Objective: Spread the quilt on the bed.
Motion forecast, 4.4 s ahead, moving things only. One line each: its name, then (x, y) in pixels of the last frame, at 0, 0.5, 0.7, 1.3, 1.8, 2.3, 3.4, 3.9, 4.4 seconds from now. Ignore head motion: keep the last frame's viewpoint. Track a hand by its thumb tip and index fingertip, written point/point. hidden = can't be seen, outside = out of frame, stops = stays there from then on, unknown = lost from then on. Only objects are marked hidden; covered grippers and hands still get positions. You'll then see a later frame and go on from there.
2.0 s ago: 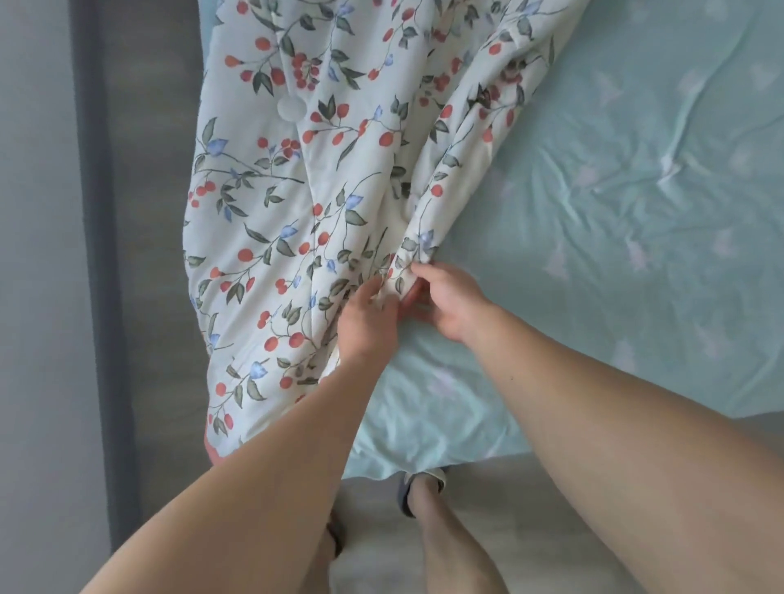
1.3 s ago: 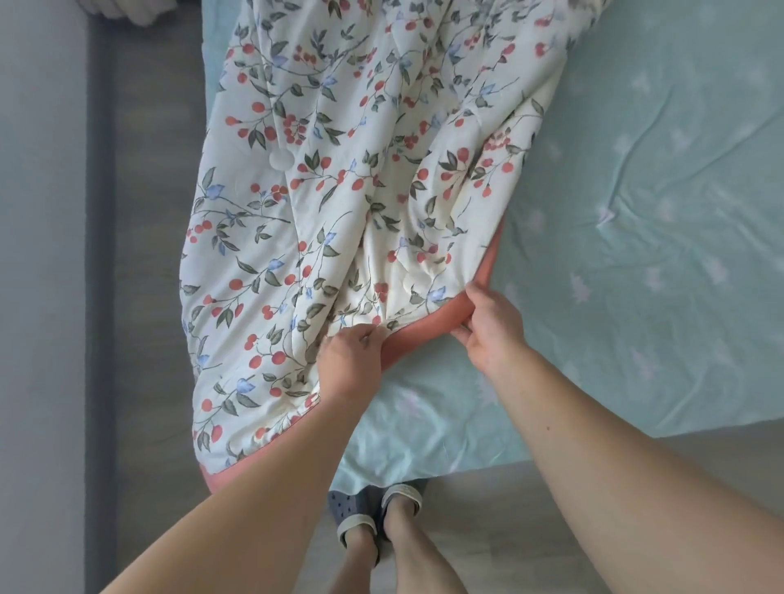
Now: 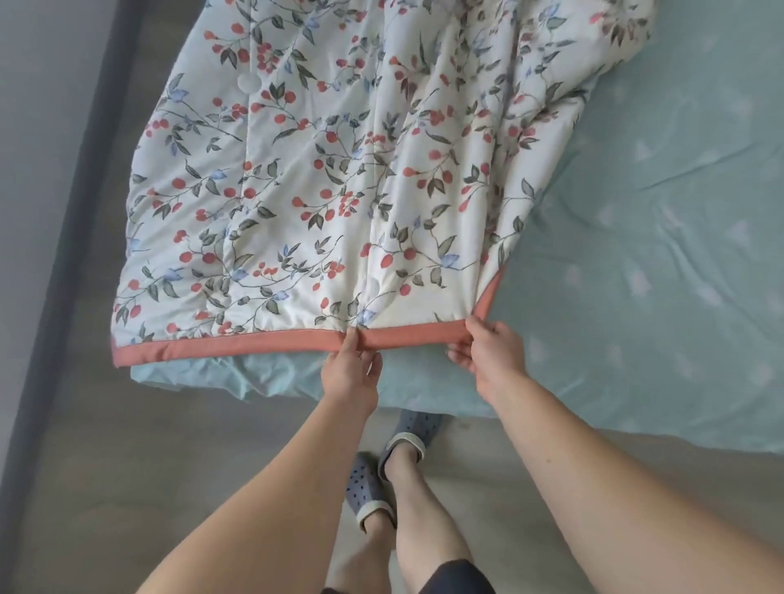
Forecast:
white floral quilt with coral trim: (349, 165) (356, 206) (370, 216) (419, 214) (445, 234) (462, 234) (604, 215) (610, 254) (674, 259)
left hand: (359, 330)/(360, 337) (446, 380)/(454, 383) (445, 384)/(449, 388) (465, 367)/(471, 362) (564, 365)/(572, 366) (563, 365)/(566, 367) (655, 362)/(667, 358) (713, 376)/(712, 383) (783, 384)/(781, 384)
right hand: (467, 320)/(469, 330) (475, 382)/(474, 389) (488, 330)/(472, 324) (548, 327)/(547, 325) (590, 342)/(582, 341) (625, 332)/(617, 331) (738, 333)/(735, 345) (759, 313)/(736, 318) outside

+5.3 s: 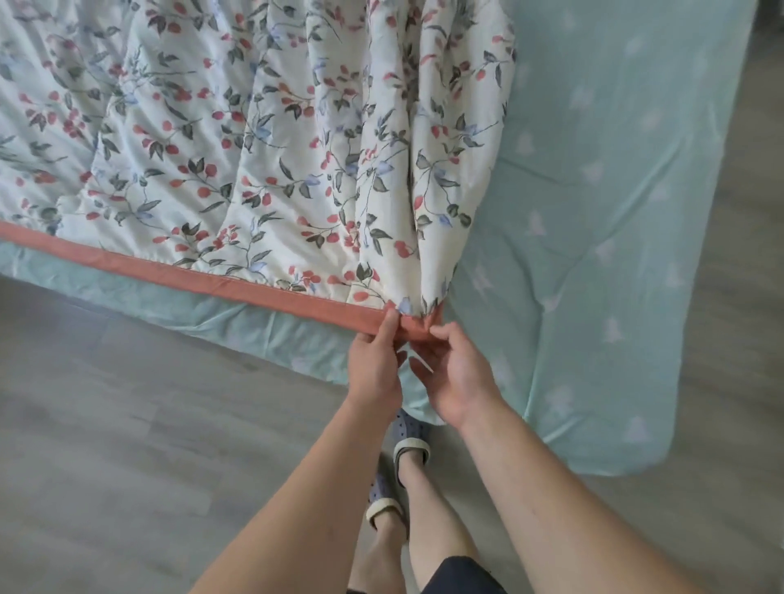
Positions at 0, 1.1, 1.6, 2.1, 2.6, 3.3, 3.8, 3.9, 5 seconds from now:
white floral quilt with coral trim: (276, 141) (307, 179) (331, 171) (353, 195) (360, 193) (382, 191) (401, 215) (402, 207) (451, 243)
left hand: (395, 312)/(402, 318) (454, 356)/(460, 353) (530, 369)/(538, 373) (522, 449)/(531, 447) (531, 467)/(539, 461) (618, 459)/(626, 442) (622, 498)/(644, 494) (622, 500)/(639, 495) (772, 453)/(759, 437)
right hand: (430, 334)/(415, 325) (497, 323)/(475, 327) (549, 380)/(554, 379) (558, 404)/(559, 415) (560, 381)/(518, 396) (683, 371)/(636, 403) (655, 414)/(634, 421) (664, 421)/(660, 435) outside/(747, 380)

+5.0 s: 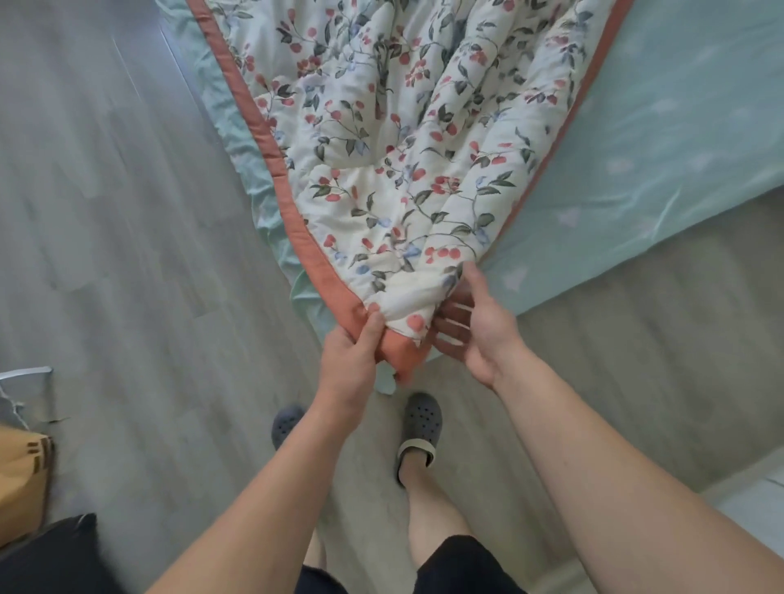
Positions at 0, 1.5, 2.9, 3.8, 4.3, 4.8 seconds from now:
white floral quilt with coral trim: (404, 147) (391, 149) (391, 149) (399, 183) (439, 166) (458, 161)
left hand: (380, 315)/(389, 309) (380, 441)/(385, 445) (592, 133)/(596, 133) (538, 194)/(541, 197) (640, 228)/(647, 230) (670, 216)/(678, 212)
right hand: (462, 261)/(433, 288) (471, 385)/(466, 393) (656, 120)/(653, 124) (592, 136)/(590, 150) (634, 155)/(629, 165) (685, 199)/(685, 201)

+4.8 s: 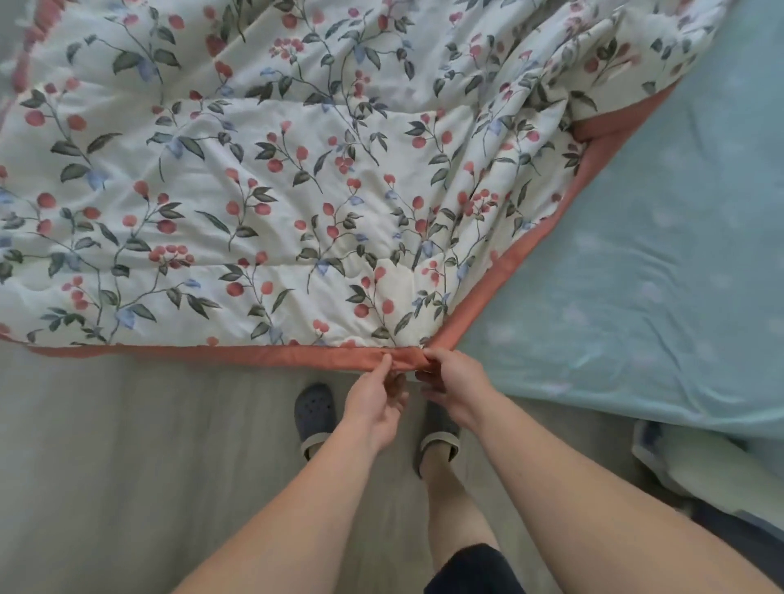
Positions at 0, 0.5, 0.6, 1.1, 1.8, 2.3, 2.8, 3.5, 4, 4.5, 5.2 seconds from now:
white floral quilt with coral trim: (300, 165) (339, 174) (349, 169) (371, 179) (419, 197) (491, 196) (535, 211) (554, 252) (551, 267) (553, 266) (579, 288)
left hand: (393, 358)/(400, 359) (452, 342)/(462, 347) (494, 332)/(507, 334) (494, 344)/(499, 349) (553, 357)/(554, 359) (670, 379)/(674, 370) (665, 395)/(655, 398) (653, 403)/(652, 407) (645, 417)/(640, 420) (671, 420)/(671, 422) (688, 445)/(681, 451)
right hand: (423, 353)/(424, 355) (504, 320)/(508, 327) (513, 344)/(516, 350) (572, 307)/(575, 312) (629, 315)/(619, 316) (739, 343)/(709, 343) outside outside (770, 447)/(764, 442) outside outside

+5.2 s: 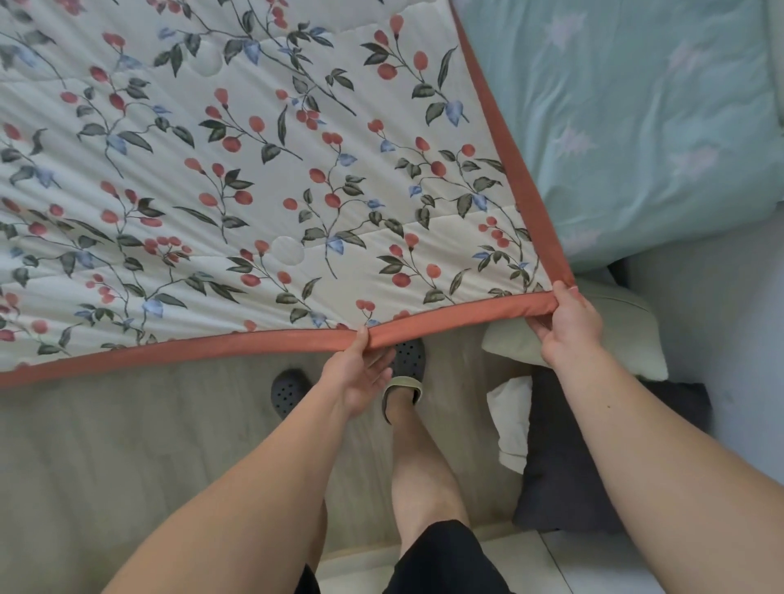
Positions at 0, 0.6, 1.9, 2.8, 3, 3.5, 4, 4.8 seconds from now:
white floral quilt with coral trim: (257, 178) (228, 196) (144, 232) outside outside outside outside outside
left hand: (368, 328)/(378, 336) (224, 319)/(244, 317) (101, 365)/(118, 362) outside/(7, 391) outside outside outside outside
right hand: (551, 283)/(552, 281) (447, 293)/(443, 297) (335, 347)/(337, 350) (42, 348)/(44, 311) outside outside outside outside

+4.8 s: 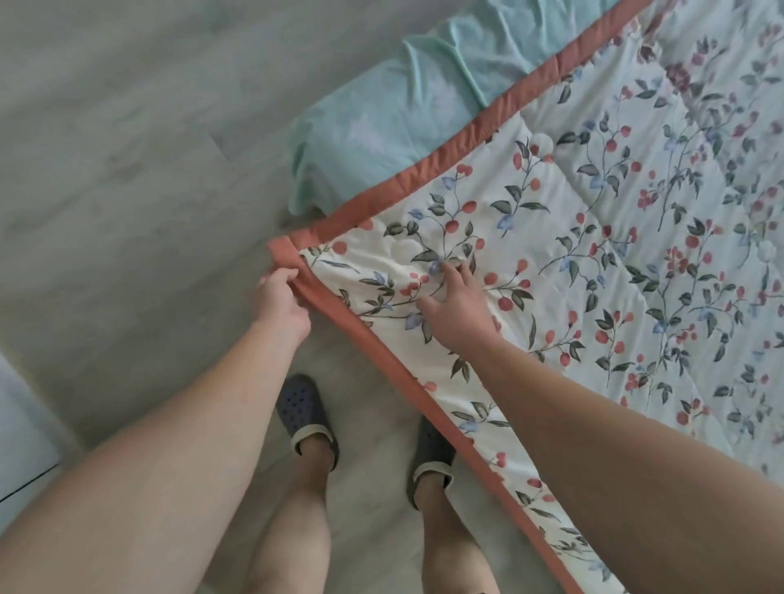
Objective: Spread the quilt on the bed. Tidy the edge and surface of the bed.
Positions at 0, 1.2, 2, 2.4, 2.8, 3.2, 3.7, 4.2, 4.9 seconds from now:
white floral quilt with coral trim: (606, 288) (753, 283) stops
right hand: (424, 298)/(444, 262) outside unknown

